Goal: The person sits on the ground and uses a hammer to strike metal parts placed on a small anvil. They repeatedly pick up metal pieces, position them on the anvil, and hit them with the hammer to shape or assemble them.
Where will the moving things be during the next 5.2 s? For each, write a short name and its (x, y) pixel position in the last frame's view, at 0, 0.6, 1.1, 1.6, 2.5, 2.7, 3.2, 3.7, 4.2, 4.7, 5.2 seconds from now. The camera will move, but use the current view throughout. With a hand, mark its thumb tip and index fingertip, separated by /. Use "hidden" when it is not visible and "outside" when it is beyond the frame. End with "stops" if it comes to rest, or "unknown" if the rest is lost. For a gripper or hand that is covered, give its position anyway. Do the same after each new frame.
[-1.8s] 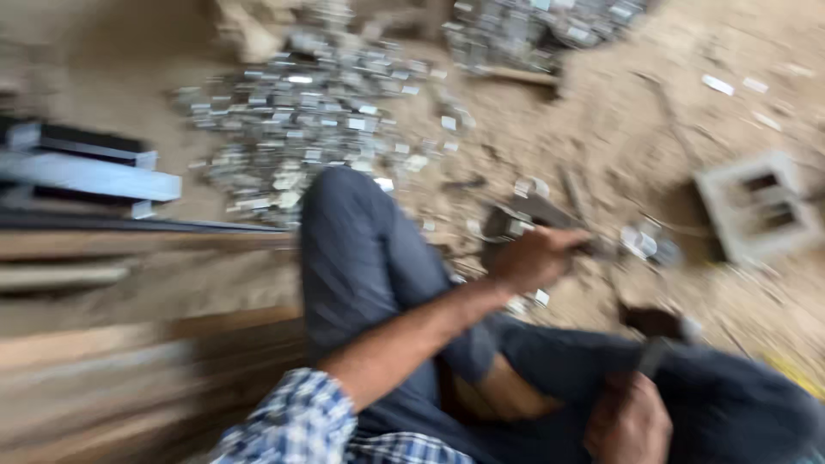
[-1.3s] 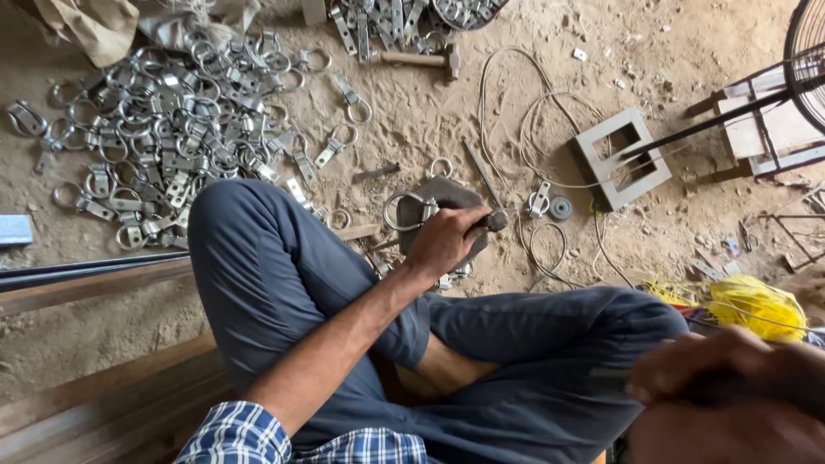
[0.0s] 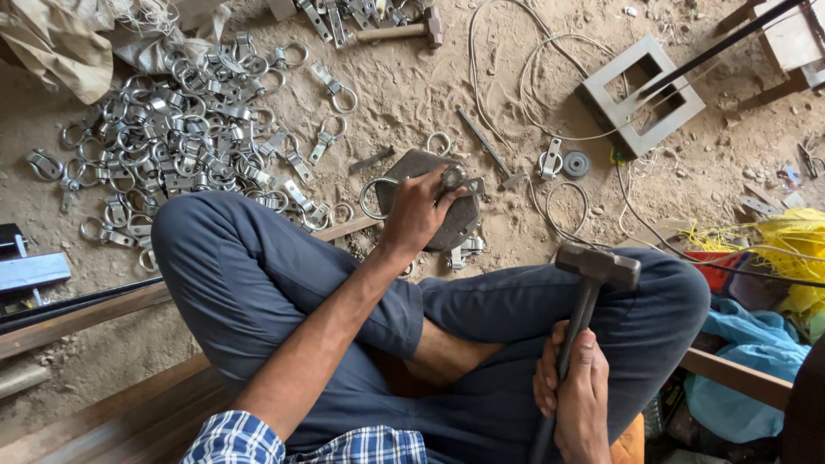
dark steel hammer: (589, 294) (772, 326) (532, 291) (564, 304) (588, 277) (588, 277) (588, 285) stops
steel punch: (450, 182) (465, 190) (452, 187) (445, 116) (454, 132) (409, 163) (405, 159) (387, 153) (415, 101) (413, 127) (429, 125)
metal strap with ring: (384, 196) (400, 193) (380, 204) (433, 196) (454, 208) (446, 210) (446, 213) (441, 209) (451, 195) (451, 208) (445, 208)
left hand: (466, 190)/(461, 175) (464, 198)/(467, 178) (462, 189)/(460, 181) (448, 130)/(443, 142) (452, 156)/(460, 147) (423, 177)/(429, 183) (418, 199)/(420, 184) (400, 184)/(370, 153) (399, 136)/(392, 110) (399, 150)/(394, 148) (404, 129)/(407, 135)
right hand: (590, 327)/(551, 338) (647, 330)/(624, 318) (562, 343)/(516, 348) (573, 346)/(540, 357) (595, 299)/(580, 311) (599, 277)/(584, 289) (600, 257)/(583, 270) (581, 313)/(564, 324) (590, 325)/(568, 334) (593, 324)/(572, 338) (588, 316)/(571, 330)

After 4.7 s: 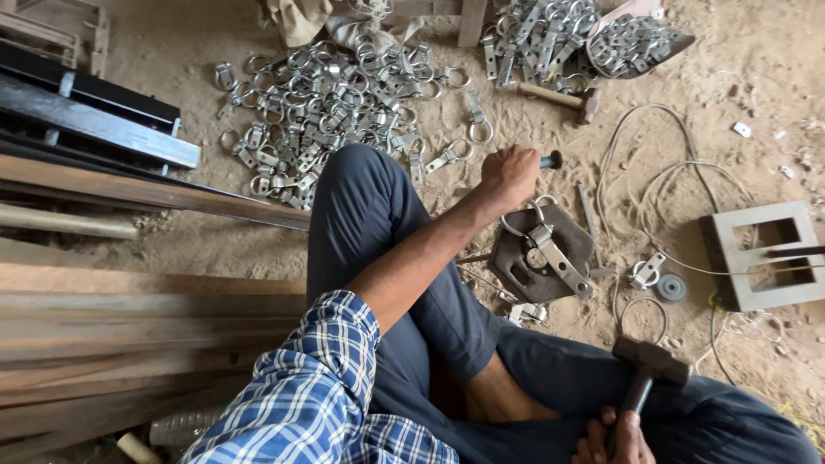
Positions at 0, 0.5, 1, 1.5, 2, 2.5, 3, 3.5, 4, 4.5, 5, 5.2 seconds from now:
dark steel hammer: (642, 383) (638, 379) (637, 379) (647, 381) (649, 378) (645, 372) (638, 368) (639, 283) (605, 276) (607, 323) (601, 315) (600, 317)
steel punch: (548, 161) (563, 165) (655, 238) (649, 289) (522, 177) (515, 185) (527, 193) (528, 205) (536, 214) stops
metal strap with ring: (547, 245) (542, 242) (583, 212) (545, 233) (565, 232) (565, 232) (561, 227) (552, 235) (553, 234) (555, 242) stops
left hand: (525, 175)/(521, 171) (540, 159)/(539, 165) (624, 207)/(617, 214) (616, 258)/(609, 265) (522, 200)/(518, 190) (526, 203)/(527, 191) (531, 211)/(538, 189) (530, 218)/(532, 201) (534, 223)/(539, 200) (534, 231)/(536, 201) stops
right hand: (634, 417)/(607, 420) (630, 409)/(606, 413) (630, 411)/(604, 417) (638, 409)/(610, 411) (636, 407)/(604, 408) (631, 401)/(599, 405) (632, 403)/(592, 403) (607, 327)/(595, 339) (592, 315)/(569, 328) (593, 348)/(573, 360) (589, 342)/(566, 354) (589, 341)/(566, 354)

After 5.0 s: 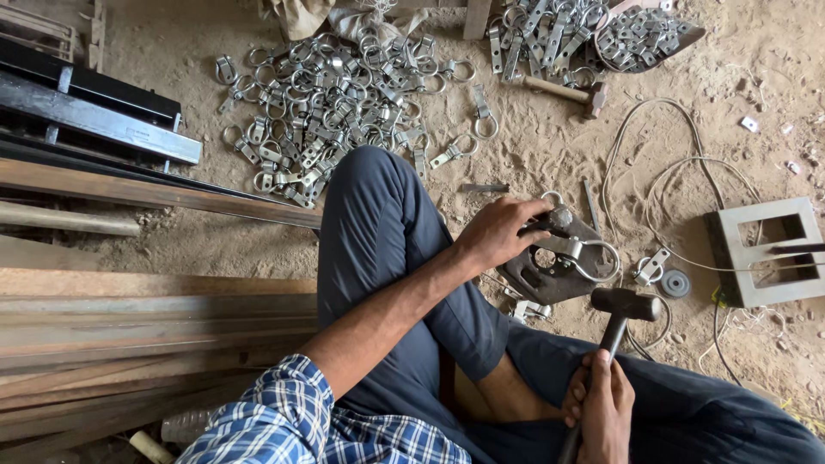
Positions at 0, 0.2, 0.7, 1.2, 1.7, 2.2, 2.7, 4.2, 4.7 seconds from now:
steel punch: (553, 219) (554, 221) (556, 219) (557, 223) (560, 225) (558, 225) (559, 225) (551, 213) (523, 196)
left hand: (548, 238)/(550, 211) (550, 239)/(550, 213) (550, 239)/(552, 210) (550, 240)/(552, 214) (553, 240)/(555, 213) (551, 240)/(554, 214) (551, 241)/(554, 214) (546, 229)/(548, 204) (536, 215)/(534, 203)

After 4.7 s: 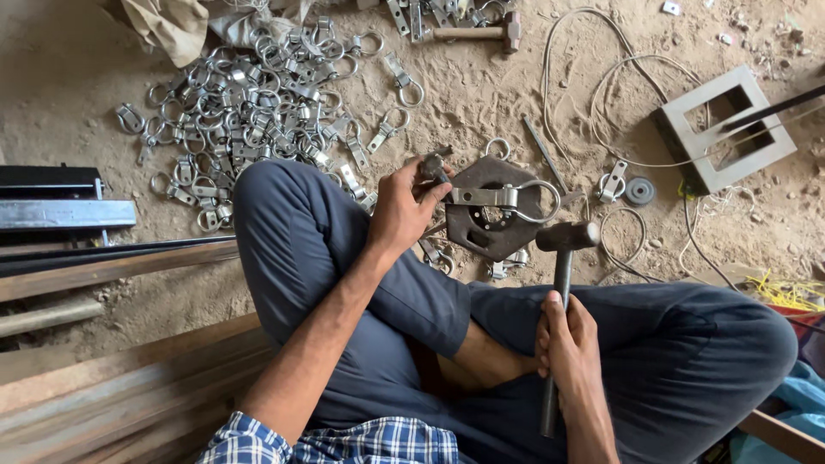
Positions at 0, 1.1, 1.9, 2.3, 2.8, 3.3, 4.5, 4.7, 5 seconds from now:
dark steel hammer: (563, 267) (584, 241) (547, 280) (531, 279) (542, 275) (528, 263) stops
steel punch: (432, 170) (460, 189) (474, 181) stops
left hand: (450, 185)/(446, 172) (463, 201)/(462, 175) (474, 199)/(471, 178) stops
right hand: (552, 292)/(541, 312) (582, 299)/(564, 312) (547, 308)/(530, 326) (516, 313)/(522, 330) (524, 309)/(531, 324) (514, 298)/(517, 316) stops

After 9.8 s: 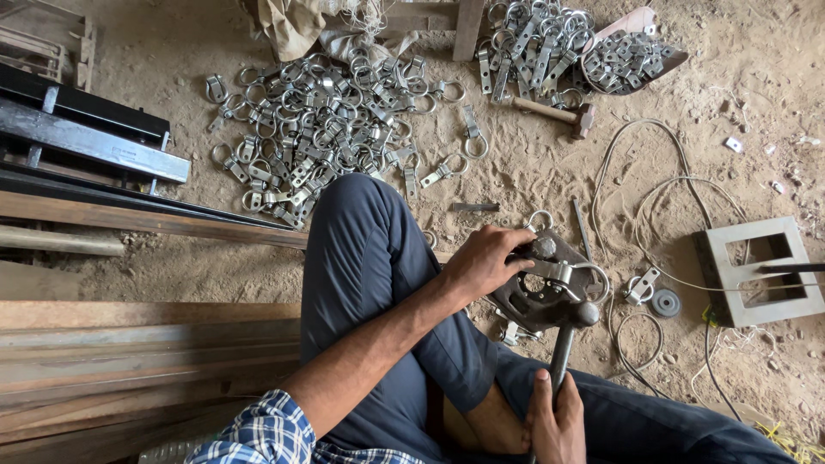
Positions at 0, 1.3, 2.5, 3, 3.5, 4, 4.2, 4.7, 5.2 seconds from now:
dark steel hammer: (563, 342) (565, 342) (573, 339) (575, 338) (569, 336) (589, 314) (570, 314) (618, 368) (600, 356)
steel punch: (538, 249) (539, 248) (515, 218) (520, 229) (533, 245) (528, 254) (532, 254) (512, 237) (534, 253)
left hand: (532, 265)/(532, 240) (536, 264)/(536, 244) (530, 241)/(530, 227) (533, 251)/(532, 237) (532, 260)/(536, 234) (526, 266)/(532, 243) (530, 265)/(534, 241) (527, 257)/(528, 242) (535, 267)/(537, 241)
right hand: (542, 369)/(539, 389) (546, 368)/(540, 387) (552, 364)/(547, 384) (555, 364)/(549, 384) (563, 366)/(539, 384) (555, 340)/(572, 321) (547, 366)/(528, 365) (615, 400)/(576, 394) (595, 391)/(561, 390)

